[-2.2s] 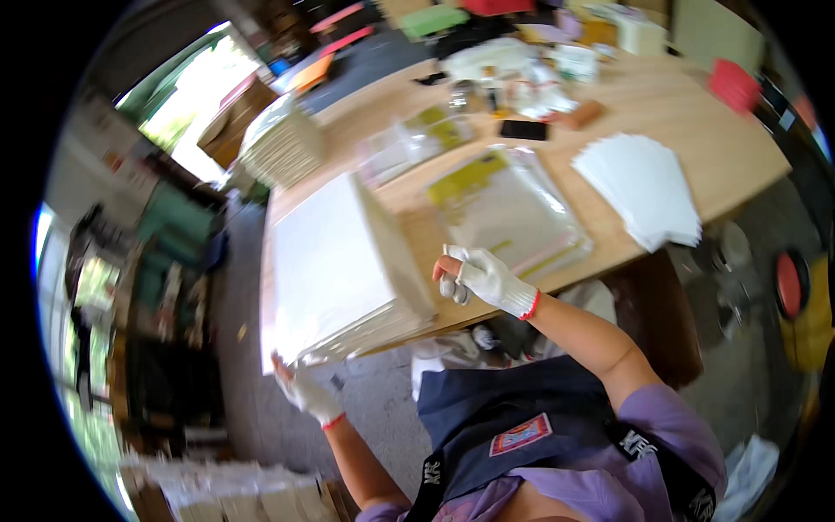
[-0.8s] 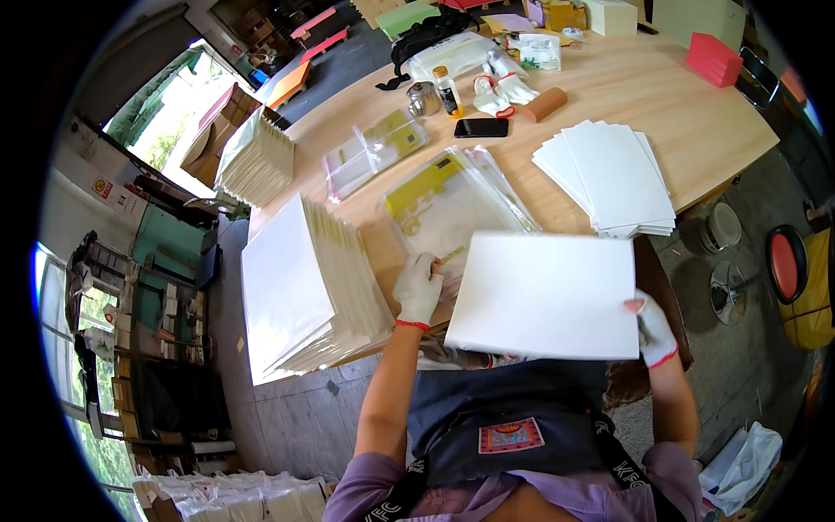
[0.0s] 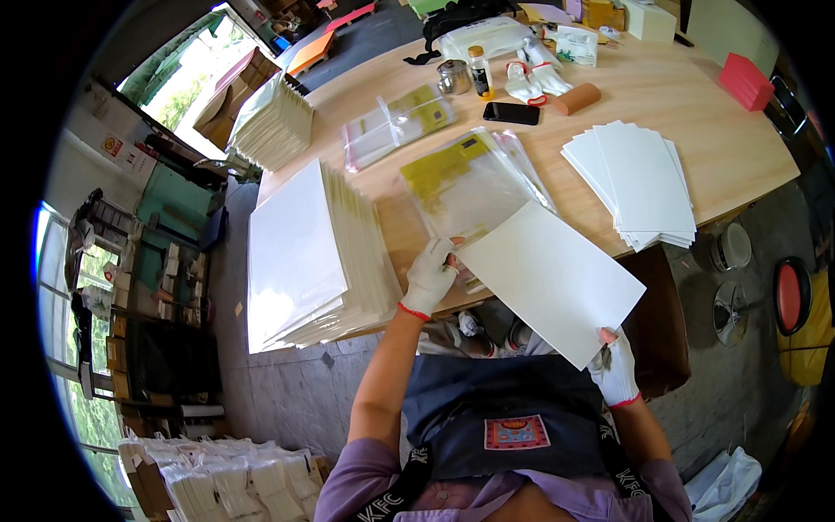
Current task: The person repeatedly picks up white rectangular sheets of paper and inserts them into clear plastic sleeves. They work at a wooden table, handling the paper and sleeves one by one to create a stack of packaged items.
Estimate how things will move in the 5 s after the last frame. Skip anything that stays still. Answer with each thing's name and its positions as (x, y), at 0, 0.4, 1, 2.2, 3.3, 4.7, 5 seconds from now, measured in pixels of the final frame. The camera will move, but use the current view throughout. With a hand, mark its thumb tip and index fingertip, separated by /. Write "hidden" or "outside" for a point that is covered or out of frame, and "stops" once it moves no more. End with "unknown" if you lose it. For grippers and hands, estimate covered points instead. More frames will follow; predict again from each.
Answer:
white paper sheet: (552, 281) (547, 281) (503, 256) (483, 239) (417, 248) (294, 254) (294, 254)
clear plastic sleeve: (467, 196) (466, 194) (487, 233) (483, 239) (417, 248) (294, 254) (294, 254)
left hand: (448, 260)/(460, 241) (469, 273)/(460, 251) (510, 313)/(513, 306) (456, 331)/(456, 329) (392, 355)/(379, 329) (422, 349)/(422, 337) (451, 313)/(454, 296)
right hand: (608, 330)/(598, 316) (595, 337)/(587, 338) (541, 310)/(532, 306) (654, 298)/(651, 301) (507, 295)/(505, 304) (681, 226)/(678, 229) (677, 204)/(676, 205)

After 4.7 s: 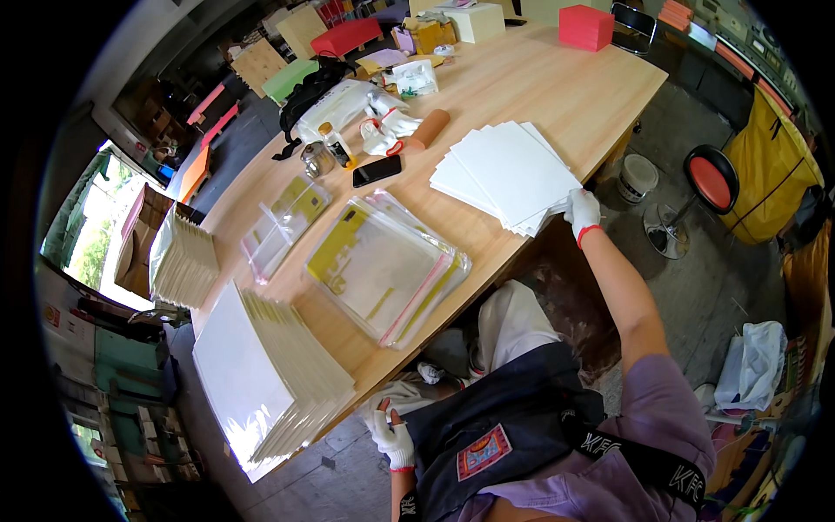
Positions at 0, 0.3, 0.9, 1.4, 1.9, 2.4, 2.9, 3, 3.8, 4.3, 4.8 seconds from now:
white paper sheet: (523, 174) (509, 164) (481, 297) (467, 302) (462, 310) (426, 295) (397, 279) (398, 277) (395, 289) (400, 299) (250, 360)
clear plastic sleeve: (374, 268) (374, 268) (360, 263) (360, 268) (360, 269) (401, 287) (391, 283) (392, 281) (391, 291) (398, 300) (246, 364)
left hand: (392, 413)/(387, 402) (398, 370)/(393, 355) (381, 316)/(378, 302) (368, 315)/(377, 302) (403, 317)/(380, 310) (454, 335)/(459, 324) (419, 358)/(425, 357) (421, 360)/(425, 358) (418, 370)/(414, 363) (403, 371)/(396, 365) (253, 469)/(238, 449)
right hand: (572, 190)/(571, 194) (557, 174)/(558, 175) (557, 245)/(548, 249) (545, 280)/(539, 286) (545, 295)/(537, 302) (498, 307)/(486, 306) (438, 351)/(436, 345) (433, 357)/(431, 347) (560, 300)/(562, 293) (481, 289)/(492, 283) (343, 346)/(359, 356)

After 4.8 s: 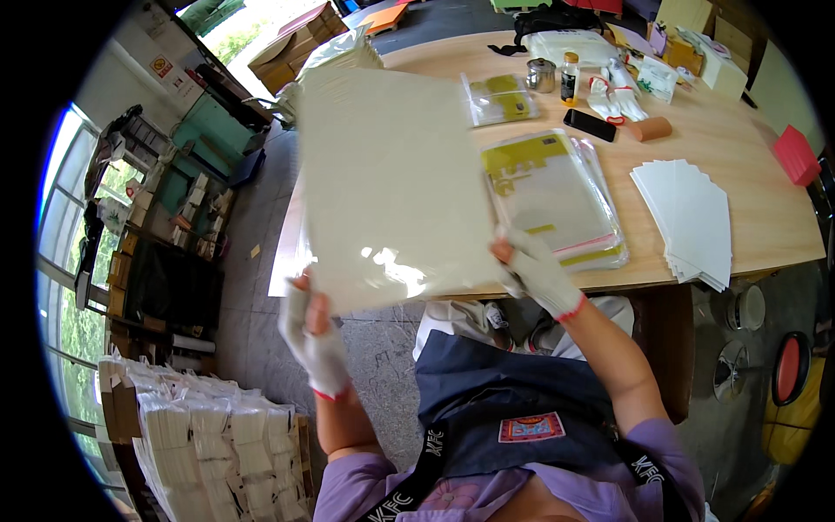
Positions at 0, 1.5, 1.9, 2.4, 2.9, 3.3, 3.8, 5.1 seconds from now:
white paper sheet: (391, 189) (362, 197) stops
clear plastic sleeve: (391, 189) (362, 197) stops
white paper sheet: (697, 223) (707, 224) (616, 298) (606, 290) (600, 304) (578, 276) (586, 294) (566, 267)
clear plastic sleeve: (548, 198) (548, 198) (539, 192) (546, 190) (539, 194) (540, 202) (543, 196) (554, 236)
left hand: (317, 294)/(314, 263) (532, 245)/(533, 232) (514, 240)/(517, 235) (519, 236)/(532, 228) (563, 270)/(578, 265) (550, 285)/(562, 283) (509, 276)/(527, 268) (560, 304)/(562, 293)
right hand: (497, 242)/(501, 261) (717, 254)/(716, 254) (689, 323)/(676, 313) (659, 328)/(650, 324) (648, 352)/(635, 346) (614, 322)/(606, 317) (633, 342)/(626, 344) (602, 320)/(594, 312)

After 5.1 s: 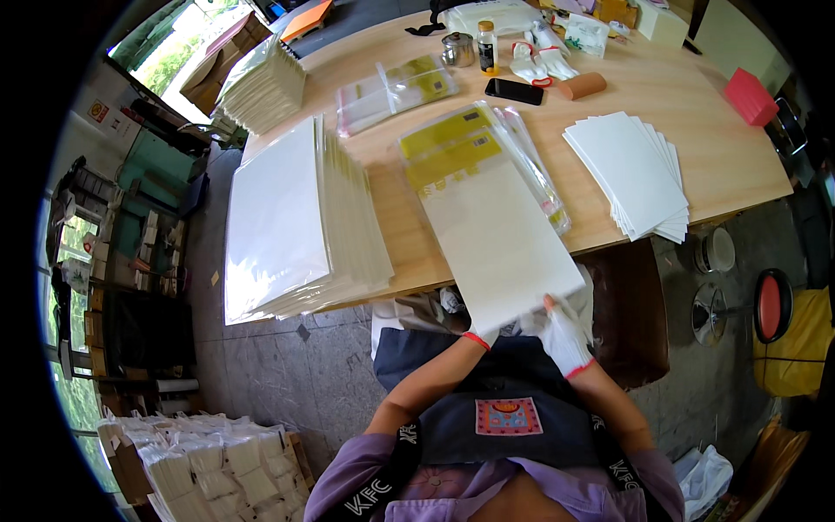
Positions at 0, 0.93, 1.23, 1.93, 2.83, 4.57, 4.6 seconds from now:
white paper sheet: (502, 244) (468, 206) (471, 217) (458, 223) (271, 224) stops
clear plastic sleeve: (484, 214) (468, 206) (471, 217) (458, 223) (271, 224) stops
white paper sheet: (629, 171) (629, 171) (629, 171) (629, 171) (629, 171) (544, 263) (542, 262)
left hand: (504, 282)/(505, 271) (443, 291)/(448, 295) (431, 310)/(427, 306) (423, 290)/(417, 281) (248, 327)/(233, 313) (434, 225)/(446, 214) (434, 224)/(447, 212)
right hand: (548, 294)/(540, 286) (486, 288)/(487, 284) (646, 315)/(647, 314) (538, 255)/(547, 256) (395, 243)/(394, 250) (601, 309)/(595, 292) (601, 309)/(594, 293)

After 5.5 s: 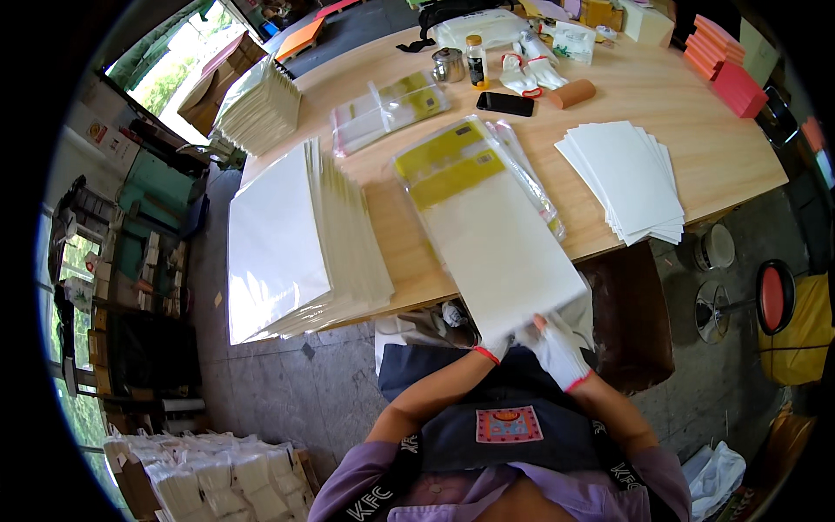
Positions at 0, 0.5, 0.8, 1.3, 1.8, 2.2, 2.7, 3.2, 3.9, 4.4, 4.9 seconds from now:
white paper sheet: (505, 254) (476, 217) (475, 218) (474, 232) (468, 238) (374, 230) (275, 242) stops
clear plastic sleeve: (485, 226) (476, 217) (475, 218) (474, 232) (468, 238) (374, 230) (275, 242) stops
white paper sheet: (625, 176) (625, 176) (625, 176) (625, 176) (625, 176) (625, 176) (625, 176) (627, 177) (634, 206) (545, 274) (544, 267)
clear plastic sleeve: hidden hidden hidden hidden hidden (474, 193) (474, 193) (474, 193) (473, 187) (468, 183) (452, 180)
left hand: (516, 302)/(519, 292) (458, 304)/(462, 305) (454, 305)/(459, 308) (449, 322)/(449, 312) (435, 307)/(430, 303) (333, 349)/(327, 330) (261, 343)/(250, 331) (430, 324)/(432, 314) (442, 243)/(446, 229) (436, 235)/(443, 225) (441, 238)/(453, 225)
right hand: (541, 314)/(535, 305) (485, 307)/(483, 300) (479, 313)/(478, 306) (615, 331)/(620, 327) (544, 272)/(552, 273) (469, 277)/(475, 291) (407, 250)/(407, 257) (635, 233)/(632, 236) (667, 261)/(667, 259) (607, 313)/(596, 297) (605, 311)/(596, 307)

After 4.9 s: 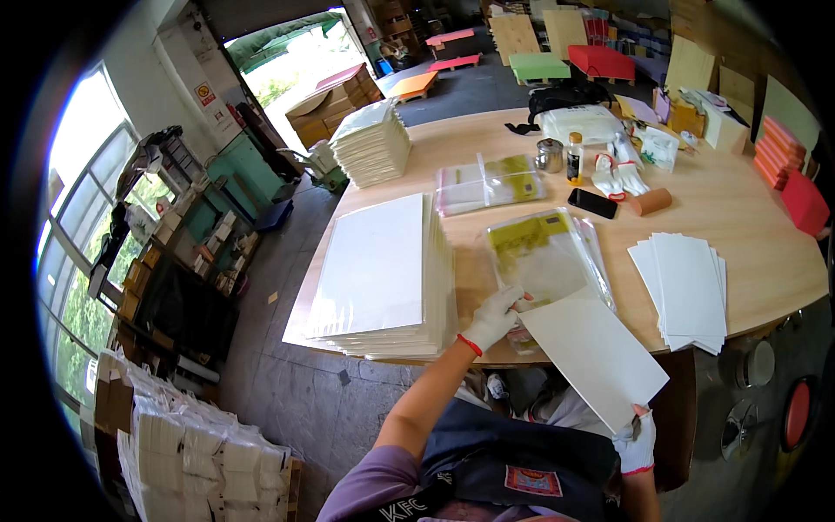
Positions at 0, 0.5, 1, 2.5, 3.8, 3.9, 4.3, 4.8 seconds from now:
white paper sheet: (595, 356) (596, 360) (578, 373) (542, 312) (365, 251) (378, 262) (374, 267) (374, 267)
clear plastic sleeve: (538, 262) (539, 264) (542, 274) (542, 312) (365, 251) (378, 262) (374, 267) (374, 267)
left hand: (514, 310)/(527, 301) (510, 337)/(524, 318) (556, 353)/(559, 342) (488, 380)/(490, 382) (292, 313)/(290, 293) (311, 320)/(306, 303) (379, 389)/(379, 377) (501, 371)/(511, 362)
right hand: (638, 406)/(631, 401) (630, 414)/(626, 399) (591, 435)/(584, 430) (648, 457)/(654, 447) (434, 298)/(431, 307) (429, 300)/(431, 300) (648, 335)/(646, 328) (673, 326)/(669, 330)

